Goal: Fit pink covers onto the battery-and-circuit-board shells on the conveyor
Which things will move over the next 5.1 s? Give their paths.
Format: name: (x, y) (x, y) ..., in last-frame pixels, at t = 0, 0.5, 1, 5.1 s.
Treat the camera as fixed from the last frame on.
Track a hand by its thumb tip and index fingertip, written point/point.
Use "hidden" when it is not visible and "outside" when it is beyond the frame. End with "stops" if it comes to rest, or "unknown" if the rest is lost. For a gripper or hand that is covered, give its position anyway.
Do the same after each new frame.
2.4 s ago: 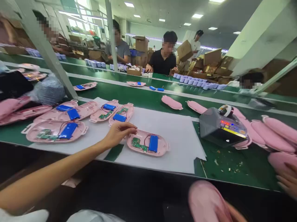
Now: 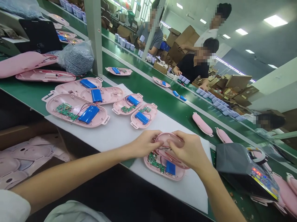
pink cover: (171, 148) (168, 149) (166, 149) (208, 126)
pink shell with battery and circuit board: (119, 72) (119, 72) (119, 72) (175, 169)
right hand: (172, 141)/(168, 140) outside/(281, 198) (251, 184)/(245, 183) outside

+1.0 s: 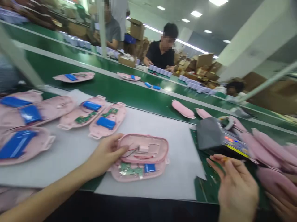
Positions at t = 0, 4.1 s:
pink cover: (142, 149) (176, 109)
pink shell with battery and circuit board: (74, 77) (142, 168)
left hand: (132, 147)/(128, 147) (139, 162)/(133, 155)
right hand: (215, 156)/(211, 157) outside

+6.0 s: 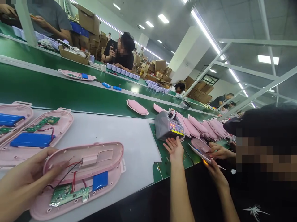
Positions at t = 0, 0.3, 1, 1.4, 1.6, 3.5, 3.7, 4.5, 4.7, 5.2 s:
pink cover: hidden (93, 160) (98, 157) (101, 155) (94, 157) (123, 107) stops
pink shell with battery and circuit board: (36, 136) (36, 136) (36, 136) (36, 136) (36, 136) (89, 184) (93, 184) (83, 186) (66, 194) (54, 200)
pink cover: hidden hidden hidden hidden hidden hidden hidden (153, 183) (127, 155) (113, 149)
small strip of amber tape: hidden hidden (68, 163) (72, 159) (61, 164) hidden hidden hidden hidden hidden
right hand: (180, 137)/(168, 140) (176, 140)/(173, 145) (71, 156)/(76, 160) (78, 154)/(89, 148) (81, 149)/(86, 147) unknown

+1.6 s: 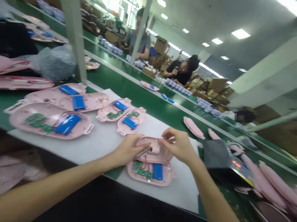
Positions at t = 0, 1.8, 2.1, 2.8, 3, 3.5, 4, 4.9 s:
pink cover: (153, 149) (179, 117) stops
pink shell with battery and circuit board: (132, 121) (155, 167) (158, 169) (153, 166) (144, 164) (142, 164) stops
pink cover: hidden hidden hidden (199, 208) (178, 163) (179, 152) (163, 149) (145, 146)
left hand: (149, 146)/(148, 147) (147, 172)/(151, 168) (156, 183)/(150, 178) (152, 156)/(145, 152) (142, 148)/(138, 150) (139, 147)/(137, 149) (139, 141)/(139, 144) (141, 141)/(138, 139)

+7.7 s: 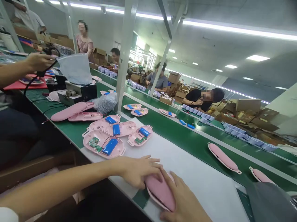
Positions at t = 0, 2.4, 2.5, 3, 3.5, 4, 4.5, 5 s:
pink cover: (161, 188) (201, 144) stops
pink shell with battery and circuit board: (141, 136) (177, 203) (176, 200) (176, 204) stops
pink cover: hidden outside outside (220, 204) (195, 179) (192, 181) (181, 183) (197, 183)
left hand: (145, 184)/(162, 181) (178, 177)/(179, 175) (167, 173)/(170, 172) (163, 174)/(168, 179) (168, 178)/(169, 180) (172, 172)/(172, 169) (175, 178)/(174, 177) (180, 174)/(175, 171)
right hand: (166, 220)/(164, 172) outside outside (218, 202)/(210, 184) (190, 180)/(197, 169) (184, 182)/(193, 171) (184, 180)/(186, 170) (274, 221)/(266, 218)

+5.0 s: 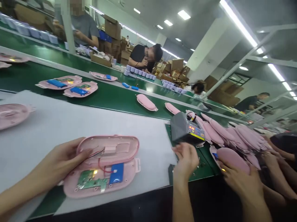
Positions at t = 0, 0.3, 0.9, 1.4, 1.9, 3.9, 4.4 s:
pink cover: (108, 150) (106, 149) (116, 149) (116, 146) (115, 144) (146, 107) (146, 107)
pink shell with battery and circuit board: (59, 82) (59, 82) (59, 82) (59, 82) (59, 82) (108, 158) (111, 167)
small strip of amber tape: hidden hidden (170, 142) (89, 150) hidden hidden hidden
left hand: (97, 147)/(100, 144) (94, 148)/(97, 145) (94, 149)/(99, 147) (86, 152)/(88, 155) (82, 151)/(84, 155) (94, 153)/(99, 147) (98, 157)/(97, 151)
right hand: (173, 139)/(171, 139) (196, 140)/(190, 142) (171, 144)/(172, 147) (91, 145)/(94, 151) (91, 142)/(99, 142) unknown

